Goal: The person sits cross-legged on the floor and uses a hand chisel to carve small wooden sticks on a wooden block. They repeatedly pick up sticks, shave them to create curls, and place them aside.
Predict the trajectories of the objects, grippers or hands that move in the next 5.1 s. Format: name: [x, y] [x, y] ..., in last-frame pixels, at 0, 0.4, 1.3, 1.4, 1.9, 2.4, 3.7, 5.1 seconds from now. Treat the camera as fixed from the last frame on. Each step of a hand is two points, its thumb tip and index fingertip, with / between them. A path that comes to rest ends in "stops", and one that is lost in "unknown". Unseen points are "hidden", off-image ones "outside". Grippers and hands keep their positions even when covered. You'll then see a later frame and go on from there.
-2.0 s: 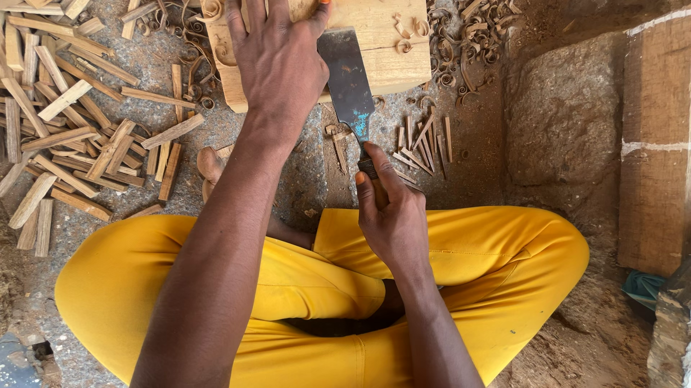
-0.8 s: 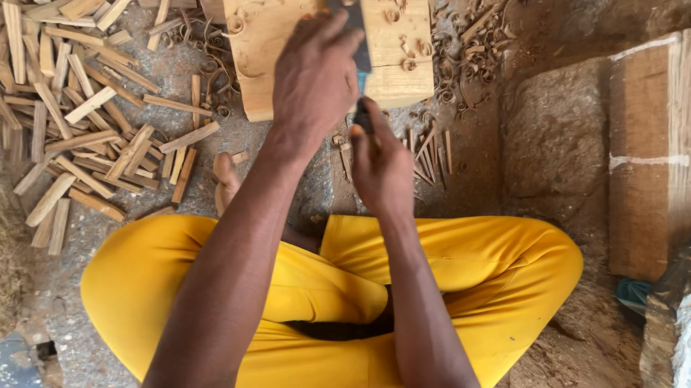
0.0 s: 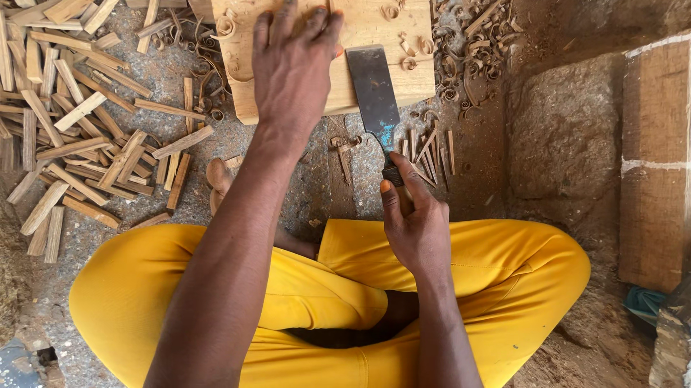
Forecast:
wide flat chisel with wooden handle: [385, 134] [374, 128] [369, 128] [366, 124] [345, 87] [396, 123] [375, 131] [408, 148]
thin wooden stick: [328, 9] [329, 23] [330, 26] [330, 26] hidden hidden [332, 23] hidden
left hand: [328, 44]/[334, 17] [301, 55]/[333, 20] [335, 86]/[353, 65] [350, 103]/[353, 87] [324, 64]/[343, 31] [338, 52]/[335, 34] [312, 46]/[335, 26] [333, 51]/[346, 42]
right hand: [384, 185]/[395, 159] [376, 182]/[385, 154] [371, 182]/[376, 155] [367, 176]/[375, 147] [345, 139]/[352, 107] [391, 172]/[400, 146] [377, 183]/[386, 155] [404, 197]/[413, 171]

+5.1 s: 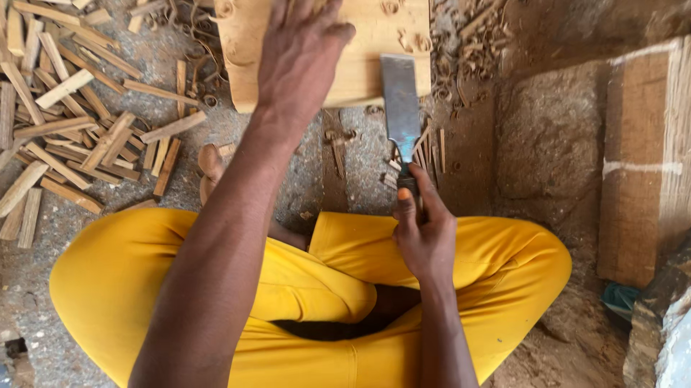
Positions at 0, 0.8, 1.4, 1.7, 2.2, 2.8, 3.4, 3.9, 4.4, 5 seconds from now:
wide flat chisel with wooden handle: [405, 140] [377, 132] [366, 127] [360, 118] [366, 131] [367, 138] [368, 130] [365, 127] [363, 88] [277, 105]
thin wooden stick: hidden [303, 3] [376, 66] [426, 141] [411, 162] stops
small wooden stick: hidden hidden hidden hidden hidden hidden [201, 56] [287, 2] outside outside
left hand: [334, 44]/[346, 35] outside [411, 43]/[400, 24] [451, 117]/[437, 116] [371, 23]/[368, 20] [161, 105]/[170, 93] [177, 52]/[193, 44] outside outside outside
right hand: [401, 188]/[410, 163] [378, 179]/[387, 155] [349, 191]/[375, 143] [350, 197]/[357, 174] [353, 196]/[377, 149] [352, 194]/[375, 151] [354, 190]/[376, 146] [355, 186]/[376, 148] [351, 146]/[369, 111] [292, 180]/[294, 131]

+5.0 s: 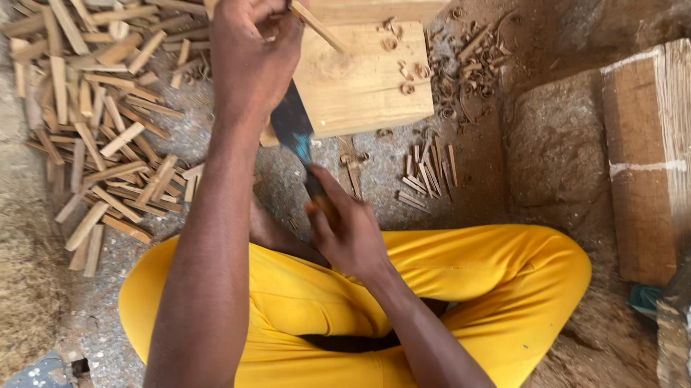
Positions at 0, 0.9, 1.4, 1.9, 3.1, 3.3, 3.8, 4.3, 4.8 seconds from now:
wide flat chisel with wooden handle: [299, 142] [382, 152] [385, 152] [384, 169] [372, 168] stops
small wooden stick: [318, 28] [335, 49] [338, 58] [339, 57] [339, 60] [340, 61] [339, 61] [339, 63] [340, 52]
left hand: [299, 17]/[297, 3] [325, 78]/[323, 74] [325, 84]/[334, 73] [315, 96]/[334, 86] [318, 100]/[337, 81] [318, 99]/[338, 80] [318, 99]/[339, 79] [319, 99]/[340, 79] [329, 118]/[346, 84]
right hand: [315, 208]/[315, 164] [377, 209]/[387, 176] [379, 207]/[392, 172] [385, 224]/[392, 191] [375, 225]/[381, 190] [375, 226]/[382, 191] [376, 225]/[383, 189] [375, 221]/[380, 188] [373, 219]/[378, 187]

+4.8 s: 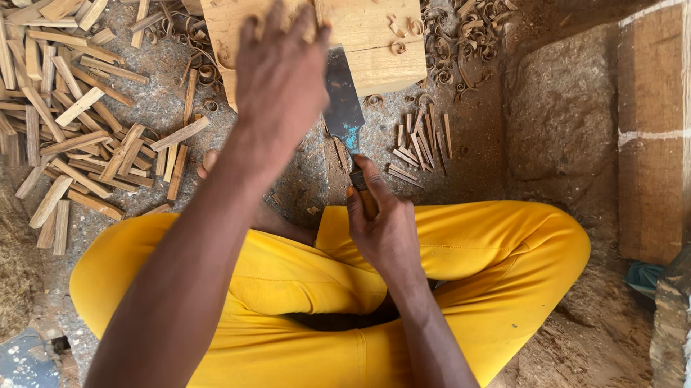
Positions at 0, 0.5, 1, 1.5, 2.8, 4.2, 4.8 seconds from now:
wide flat chisel with wooden handle: [351, 134] [340, 108] [335, 118] [327, 94] [338, 99] [355, 99] [357, 126]
small wooden stick: [316, 15] [316, 15] [316, 15] [316, 15] [316, 15] outside [302, 5]
left hand: [303, 80]/[321, 39] [340, 107]/[341, 92] [334, 124]/[339, 87] [353, 101]/[329, 68] [281, 56]/[288, 19] [312, 57]/[306, 21] [300, 53]/[305, 24]
right hand: [353, 192]/[357, 157] [342, 171]/[346, 155] [343, 166]/[340, 145] [322, 156]/[331, 156] [340, 154]/[349, 118] [354, 148]/[369, 120] [356, 179]/[369, 146]

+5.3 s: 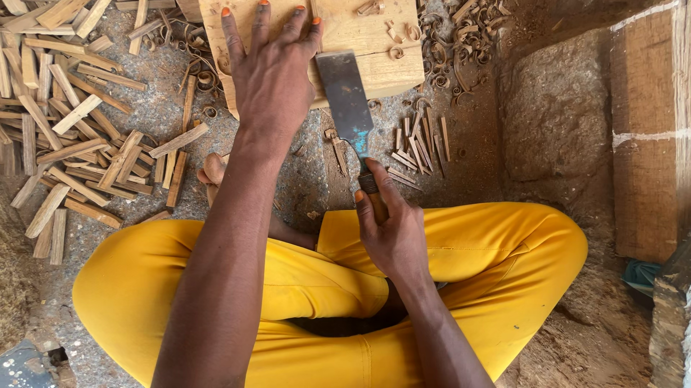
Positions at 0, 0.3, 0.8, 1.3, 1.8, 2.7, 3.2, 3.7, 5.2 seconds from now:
wide flat chisel with wooden handle: [358, 137] [350, 139] [347, 137] [343, 138] [335, 93] [370, 142] [355, 137] [331, 104] [398, 88]
small wooden stick: [311, 13] [311, 15] [310, 16] [314, 10] [319, 4] [315, 19] [316, 12] outside [308, 9]
left hand: [284, 65]/[315, 30] [289, 69]/[315, 28] [296, 62]/[315, 30] [301, 71]/[320, 31] [331, 81]/[337, 41] [279, 56]/[316, 15] [287, 58]/[316, 33] [295, 67]/[316, 65] [306, 62]/[313, 33]
right hand: [359, 194]/[370, 160] [352, 194]/[362, 160] [349, 193]/[360, 159] [345, 193]/[354, 158] [338, 148]/[346, 123] [372, 193]/[383, 163] [359, 194]/[368, 161] [333, 154]/[342, 118] [392, 140]/[401, 115]

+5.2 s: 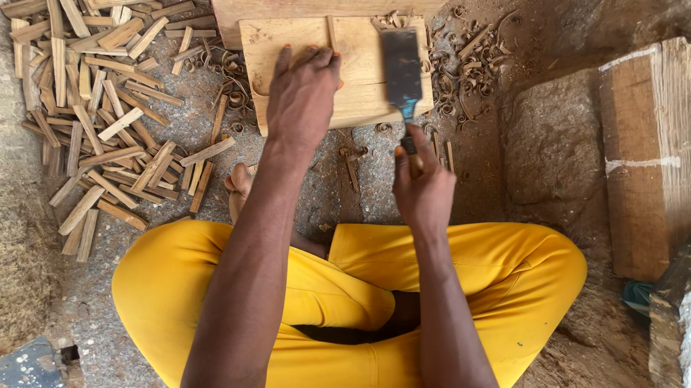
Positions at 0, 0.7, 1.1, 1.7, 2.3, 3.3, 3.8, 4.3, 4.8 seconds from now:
wide flat chisel with wooden handle: [407, 106] [378, 153] [367, 155] [362, 153] [360, 153] [392, 134] [368, 154] [368, 150] [367, 148]
left hand: [326, 82]/[334, 58] [314, 83]/[337, 59] [316, 83]/[335, 58] [322, 87]/[334, 56] [319, 81]/[336, 55] [304, 73]/[331, 44] [314, 82]/[337, 64] [316, 87]/[337, 62] [319, 87]/[336, 64]
right hand: [401, 151]/[410, 130] [375, 200]/[384, 173] [368, 206]/[377, 178] [364, 204]/[372, 174] [363, 202]/[369, 175] [388, 180]/[398, 156] [369, 201]/[378, 174] stops

